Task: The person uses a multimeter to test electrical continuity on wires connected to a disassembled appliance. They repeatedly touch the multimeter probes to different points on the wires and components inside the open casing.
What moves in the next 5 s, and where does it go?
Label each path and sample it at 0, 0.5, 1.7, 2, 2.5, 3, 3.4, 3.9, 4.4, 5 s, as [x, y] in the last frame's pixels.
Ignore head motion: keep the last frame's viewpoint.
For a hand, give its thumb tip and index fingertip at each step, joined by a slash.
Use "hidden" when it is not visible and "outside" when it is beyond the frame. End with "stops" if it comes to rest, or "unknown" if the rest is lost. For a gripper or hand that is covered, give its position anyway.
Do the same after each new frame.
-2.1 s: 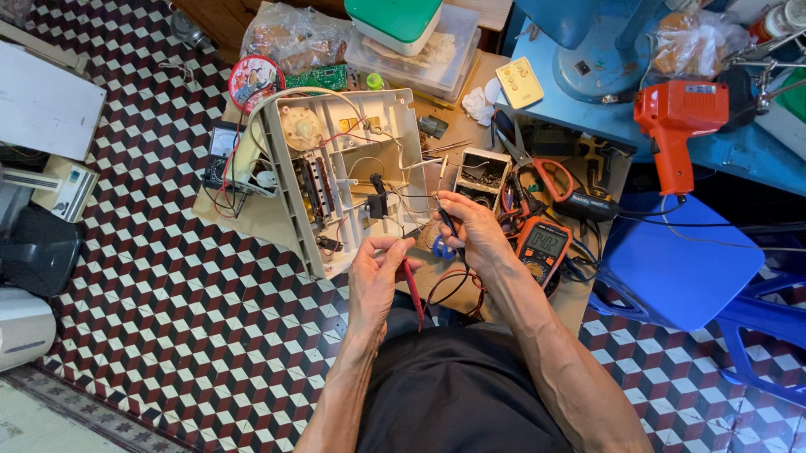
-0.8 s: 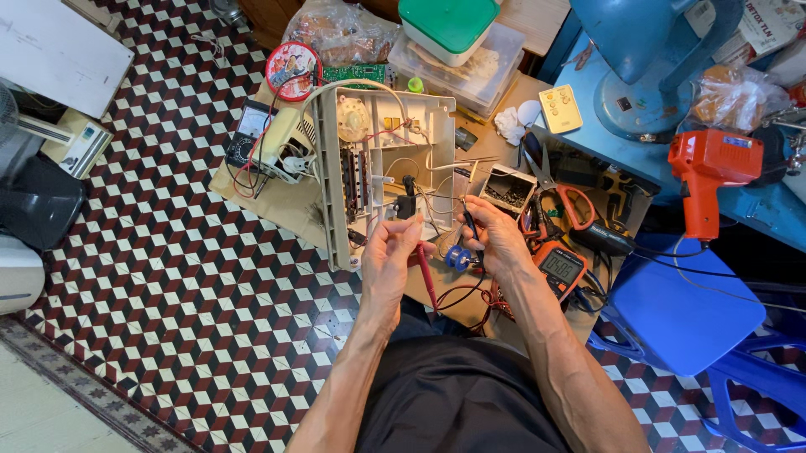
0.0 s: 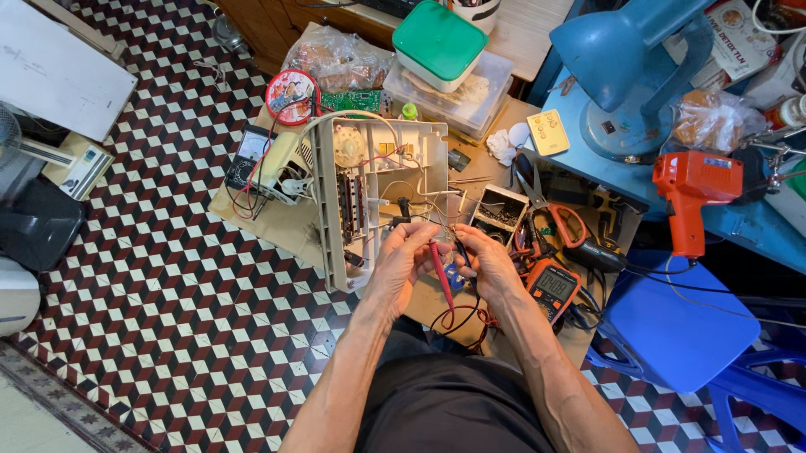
red multimeter probe: [441, 272] [424, 256] [411, 281] [406, 298] [406, 308] [403, 315] [403, 315] [406, 302] [411, 307] [412, 309]
black multimeter probe: [462, 252] [464, 256] [468, 246] [468, 246] [476, 230] [457, 220] [479, 212] [486, 195] [483, 186] [486, 188]
thin pale yellow wire: hidden [425, 188] [407, 216] [403, 226] [400, 236] [393, 243] [400, 243] [400, 235] [401, 243] [401, 244]
left hand: [427, 227]/[429, 229] [418, 205]/[420, 205] [392, 233]/[397, 233] [390, 250]/[392, 252] [392, 260]/[396, 263] [395, 265]/[398, 266] [395, 264]/[399, 265] [387, 256]/[391, 256] [395, 266]/[397, 268] [394, 265]/[397, 267]
right hand: [463, 234]/[453, 225] [466, 238]/[457, 230] [469, 226]/[461, 219] [470, 227]/[462, 219] [464, 214]/[453, 222] [432, 227]/[432, 231] [460, 214]/[461, 208] [455, 193]/[453, 199] [448, 182]/[449, 196] [455, 186]/[455, 195]

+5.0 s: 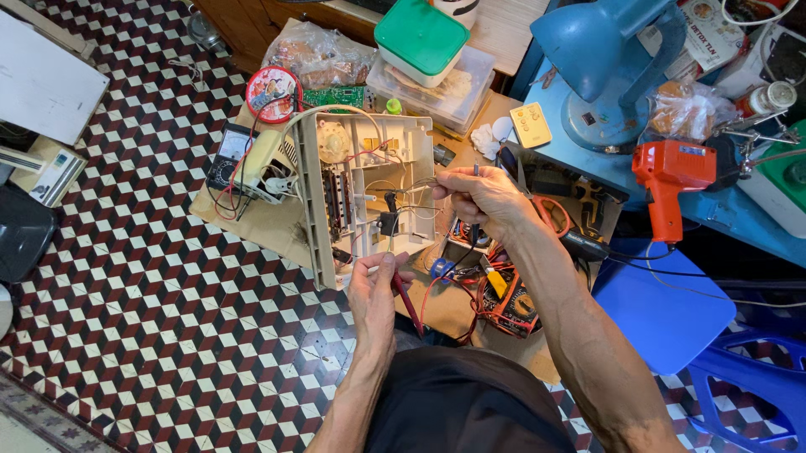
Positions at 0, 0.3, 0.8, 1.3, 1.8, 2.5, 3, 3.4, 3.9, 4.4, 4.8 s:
red multimeter probe: [407, 299] [407, 299] [404, 298] [409, 302] [412, 313] [413, 317] [413, 317] [411, 309] [405, 282] [395, 231] [388, 232]
black multimeter probe: [476, 176] [473, 176] [474, 175] [459, 229] [430, 256] [417, 259] [418, 260] [435, 258] [456, 239] [482, 155] [473, 150]
thin pale yellow wire: [393, 235] [392, 235] [390, 234] [393, 234] [397, 239] [399, 219] [399, 218] [406, 223] [400, 212] [400, 166] [392, 164]
left hand: [387, 257]/[390, 259] [387, 256]/[389, 257] [383, 254]/[387, 255] [387, 259]/[391, 260] [395, 263]/[397, 266] [391, 263]/[392, 268] [391, 265]/[393, 269] [393, 261]/[393, 262] [389, 237]/[388, 236] [386, 178]/[384, 179] [372, 178]/[372, 180]
right hand: [445, 176]/[446, 184] [442, 174]/[440, 187] [443, 176]/[440, 187] [433, 224]/[423, 223] [414, 247]/[417, 241] [406, 251]/[413, 240] [405, 253]/[413, 239] [422, 248]/[427, 236] [440, 231]/[435, 231] [460, 156]/[460, 160] [453, 149]/[453, 153]

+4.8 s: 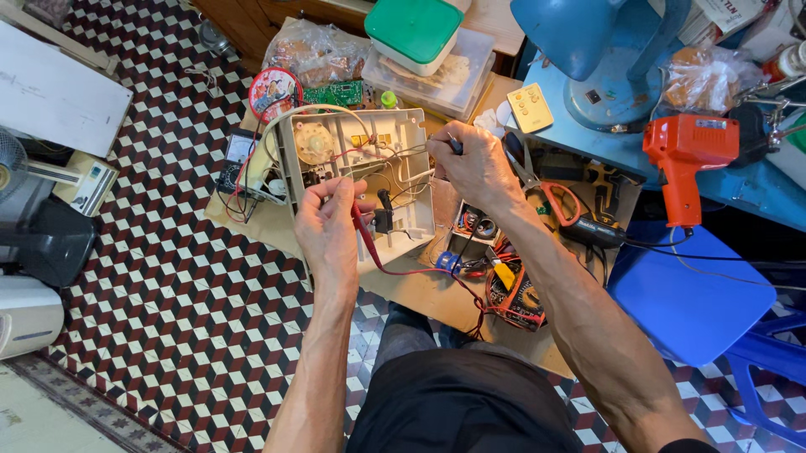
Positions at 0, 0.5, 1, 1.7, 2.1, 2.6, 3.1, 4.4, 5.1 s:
red multimeter probe: [365, 235] [388, 280] [386, 291] [376, 293] [372, 295] [369, 293] [373, 292] [376, 299] [385, 293]
black multimeter probe: [453, 145] [465, 178] [487, 220] [447, 241] [447, 223] [451, 217] [452, 216] stops
thin pale yellow wire: [365, 166] [378, 215] [376, 220] [374, 220] [374, 222] [371, 224] [392, 223] hidden hidden
left hand: [344, 182]/[347, 184] [373, 231]/[377, 233] [369, 240]/[374, 242] [362, 245]/[367, 245] [362, 250]/[368, 252] [358, 249]/[362, 252] [369, 248]/[372, 249] [387, 253]/[387, 249] [408, 250]/[410, 247]
right hand: [431, 145]/[434, 149] [440, 172]/[439, 177] [485, 191]/[478, 186] [445, 220]/[434, 210] [441, 205]/[438, 202] [443, 199]/[439, 193] [442, 197]/[435, 190] [440, 191]/[433, 186] [443, 191]/[436, 183]

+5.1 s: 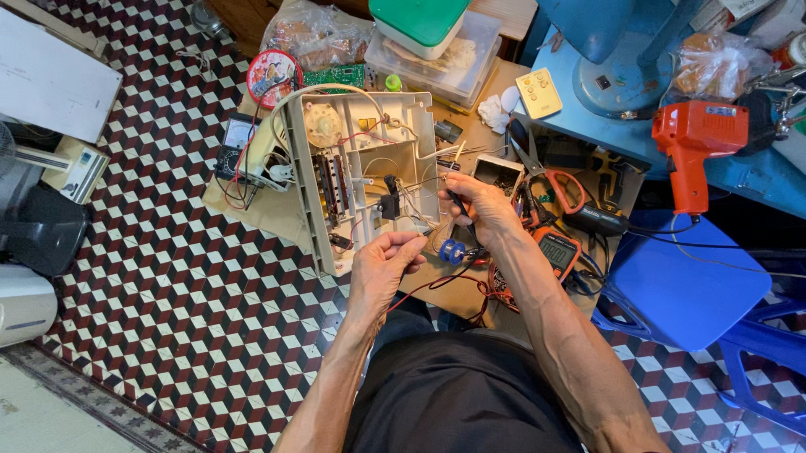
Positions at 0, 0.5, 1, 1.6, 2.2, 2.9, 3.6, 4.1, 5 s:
red multimeter probe: [394, 284] [398, 277] [395, 281] [396, 279] [427, 292] [443, 268] [454, 264] [453, 257] [453, 251]
left hand: [419, 241]/[419, 238] [425, 240]/[427, 237] [413, 238]/[415, 235] [399, 236]/[402, 233] [424, 250]/[437, 243] [430, 227]/[446, 221] [437, 223]/[452, 214] [438, 216]/[449, 205] [440, 212]/[446, 200]

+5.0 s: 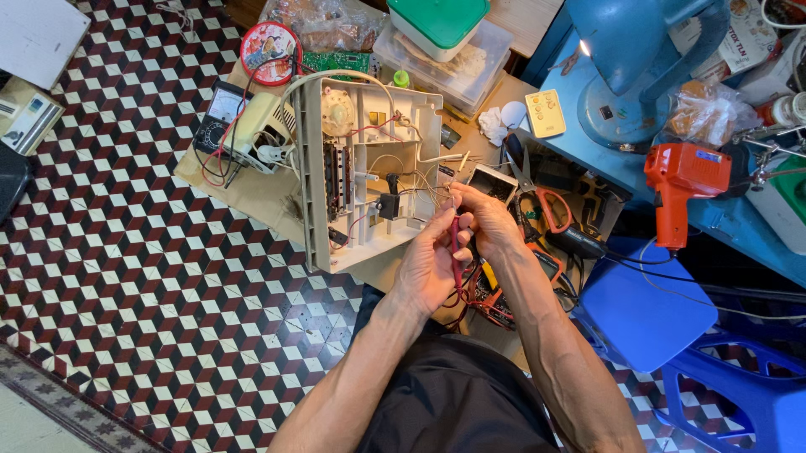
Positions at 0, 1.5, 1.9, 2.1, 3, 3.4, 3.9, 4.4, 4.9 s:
red multimeter probe: [455, 252] [434, 248] [435, 247] [435, 247] [434, 254] [436, 256] [434, 258] [427, 252] [427, 252]
black multimeter probe: [463, 214] [442, 208] [440, 210] [440, 210] [443, 208] [445, 209] [442, 208] stops
thin dark brown wire: [423, 189] [418, 175] [416, 175] stops
left hand: [446, 211]/[452, 200] [435, 217]/[442, 202] [436, 213]/[445, 200] [437, 213]/[446, 199] [436, 219]/[444, 205] [438, 221]/[445, 207] [438, 222]/[443, 208] [430, 222]/[435, 208] [430, 222]/[434, 208]
right hand: [460, 190]/[451, 182] [445, 184]/[436, 175] [443, 185]/[433, 176] [442, 185]/[433, 176] [443, 184]/[436, 175] [446, 183]/[438, 174] [446, 185]/[438, 176] [440, 186]/[431, 174] [439, 186]/[431, 174]

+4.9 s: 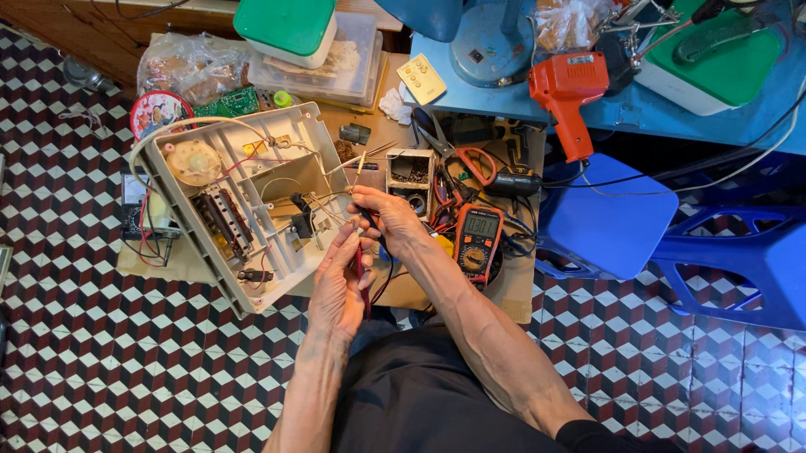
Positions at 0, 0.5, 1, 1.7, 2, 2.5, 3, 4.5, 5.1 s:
black multimeter probe: [368, 218] [368, 219] [377, 216] [379, 217] [379, 218] [383, 223] [380, 222] [381, 221] [372, 226]
left hand: [350, 240]/[354, 224] [349, 240]/[354, 223] [358, 242]/[362, 225] [351, 240]/[356, 224] [355, 238]/[359, 215] [360, 237]/[371, 220] [354, 238]/[364, 220] stops

